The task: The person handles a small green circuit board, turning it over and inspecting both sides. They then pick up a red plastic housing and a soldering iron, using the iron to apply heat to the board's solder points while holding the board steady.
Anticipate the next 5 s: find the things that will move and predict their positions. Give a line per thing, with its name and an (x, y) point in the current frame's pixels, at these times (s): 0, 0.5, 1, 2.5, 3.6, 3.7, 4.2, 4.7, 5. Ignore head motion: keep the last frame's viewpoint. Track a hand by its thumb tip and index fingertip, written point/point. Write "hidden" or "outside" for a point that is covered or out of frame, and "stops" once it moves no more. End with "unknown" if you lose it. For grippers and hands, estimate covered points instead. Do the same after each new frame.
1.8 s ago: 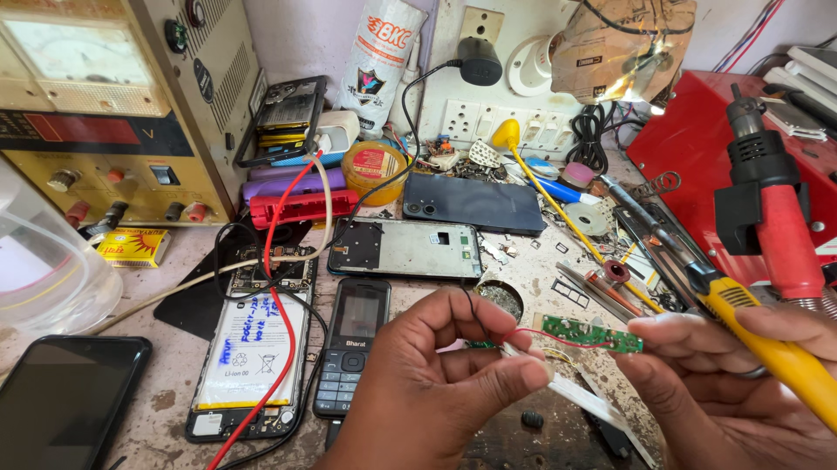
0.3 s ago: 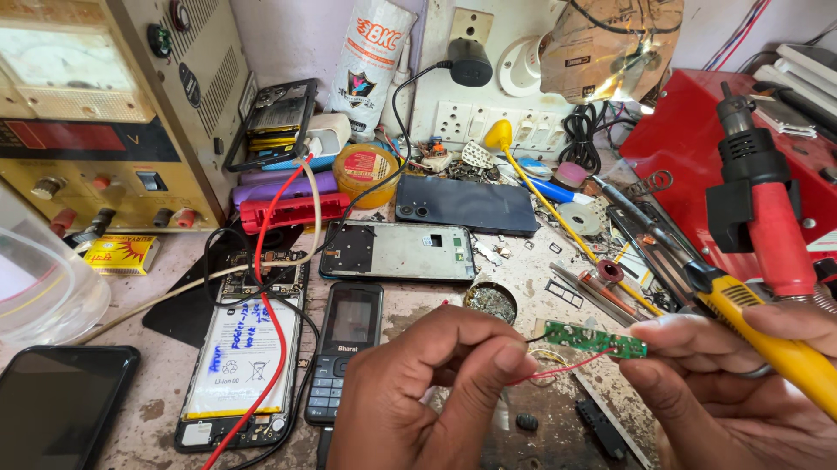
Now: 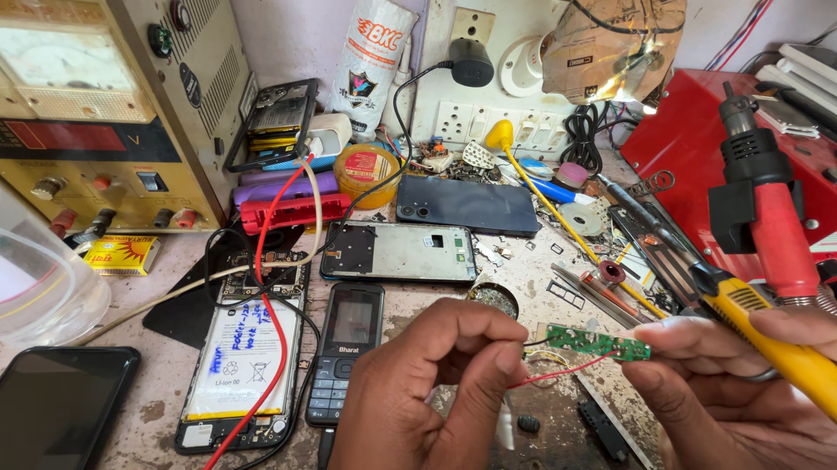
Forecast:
small green circuit board: (598, 343) (595, 344) (593, 343) (591, 351) (576, 357) (578, 358) (569, 356) (532, 347) (524, 342)
yellow soldering iron: (745, 303) (742, 304) (740, 304) (711, 301) (670, 301) (665, 301) (697, 302) (786, 331) (779, 343)
long white plastic strip: (505, 423) (501, 419) hidden hidden hidden hidden hidden (497, 405) (494, 404)
left hand: (516, 347)/(514, 340) (520, 351)/(525, 332) (521, 357)/(515, 351) (530, 377)/(527, 364) (526, 392)/(515, 385) (523, 391)/(515, 385) (517, 383)/(508, 378) (492, 356)/(479, 358) (483, 352)/(473, 354)
right hand: (643, 355)/(692, 330) (641, 355)/(696, 327) (638, 355)/(685, 331) (638, 366)/(737, 310) (620, 363)/(676, 296) (617, 363)/(672, 297) (623, 354)/(702, 291) (758, 368)/(758, 324) (757, 365)/(754, 333)

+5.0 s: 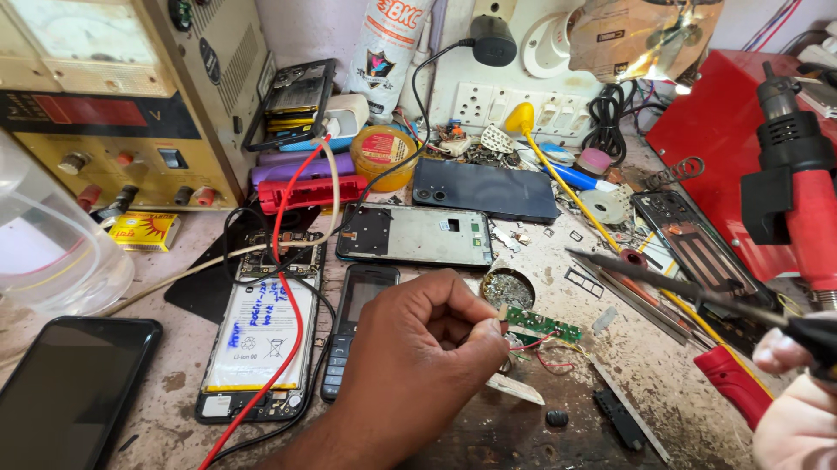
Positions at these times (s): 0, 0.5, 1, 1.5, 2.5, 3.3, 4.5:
small green circuit board: (541, 325) (542, 321) (543, 322) (533, 318) (514, 302) (511, 301) (517, 316)
yellow soldering iron: (813, 334) (783, 431) (767, 427) (813, 342) (626, 326) (728, 457) (738, 443)
long white plastic strip: (509, 386) (509, 385) (510, 385) (505, 383) (484, 377) (479, 377) (481, 388)
left hand: (498, 334)/(488, 336) (498, 333)/(487, 335) (499, 335)/(488, 339) (496, 326)/(486, 329) (475, 309)/(469, 312) (473, 308)/(462, 312) (477, 315)/(468, 321)
right hand: (787, 356)/(785, 323) (745, 357)/(748, 335) (731, 358)/(734, 340) (741, 335)/(756, 312) (616, 338)/(620, 310) (735, 459)/(723, 428) (758, 458)/(737, 423)

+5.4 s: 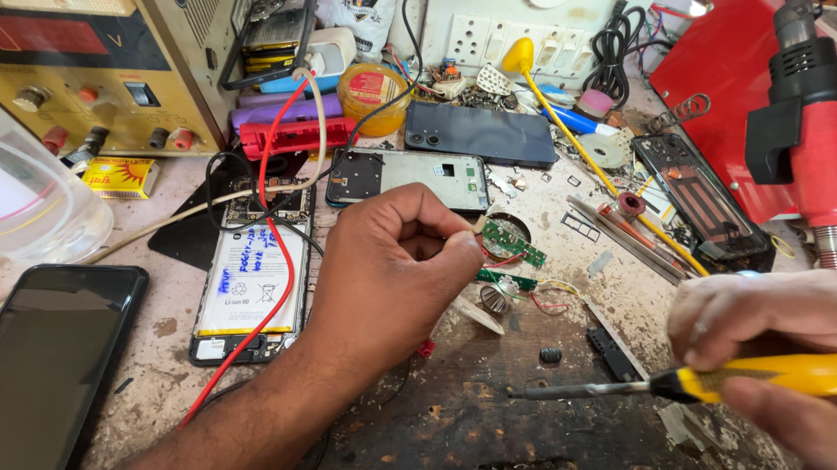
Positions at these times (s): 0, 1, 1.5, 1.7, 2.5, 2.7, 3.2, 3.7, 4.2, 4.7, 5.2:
small green circuit board: (511, 243) (514, 270) (554, 362) (546, 376) (538, 382) (527, 374) (526, 374) (529, 371) (543, 374) stops
yellow soldering iron: (714, 383) (780, 267) (625, 318) (612, 325) (640, 341) (593, 321) (592, 322) (589, 316) (721, 354) (776, 455) (723, 457)
long white plastic strip: (473, 312) (492, 326) (517, 400) (527, 432) (537, 433) stops
left hand: (472, 245)/(462, 251) (480, 262)/(472, 270) (515, 349)/(499, 354) (503, 375)/(490, 375) (465, 384)/(476, 377) (466, 388)/(474, 381) (472, 387)/(477, 381) (475, 387)/(479, 384) (472, 388)/(480, 385) stops
right hand: (730, 392)/(719, 368) (788, 283)/(768, 267) (549, 394)/(614, 343) (552, 399)/(602, 352) (571, 402)/(619, 356) (549, 392)/(581, 344) (549, 390)/(578, 344) (556, 377)/(571, 333) (670, 379)/(700, 334) outside/(788, 425) outside/(749, 426)

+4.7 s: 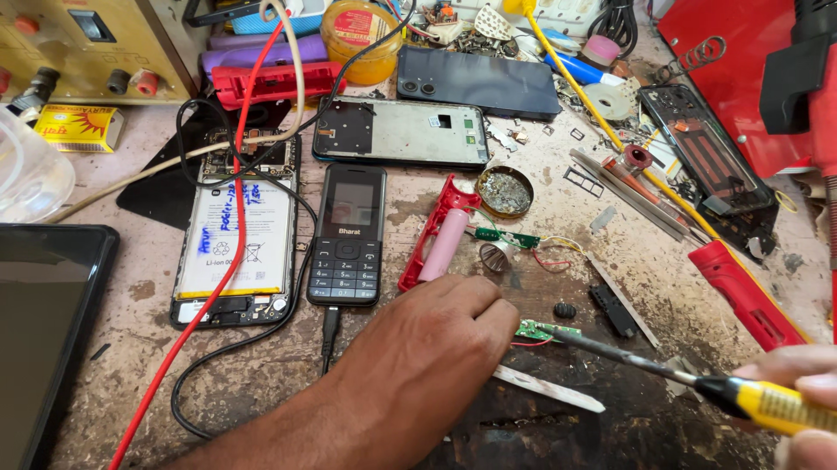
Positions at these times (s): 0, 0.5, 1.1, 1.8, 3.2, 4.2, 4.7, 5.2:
yellow soldering iron: (772, 405) (724, 409) (715, 396) (713, 391) (702, 402) (696, 396) (694, 403) (724, 408)
left hand: (476, 351)/(488, 344) (471, 350)/(481, 344) (466, 352)/(480, 346) (469, 350)/(482, 343) (476, 351)/(482, 346) (488, 334)/(481, 334) stops
right hand: (778, 424)/(787, 376) (737, 423)/(755, 379) (726, 405)/(744, 363) (723, 402)/(741, 365) (716, 403)/(740, 370) (716, 415)/(723, 375) (710, 421)/(724, 383) (741, 424)/(771, 394)

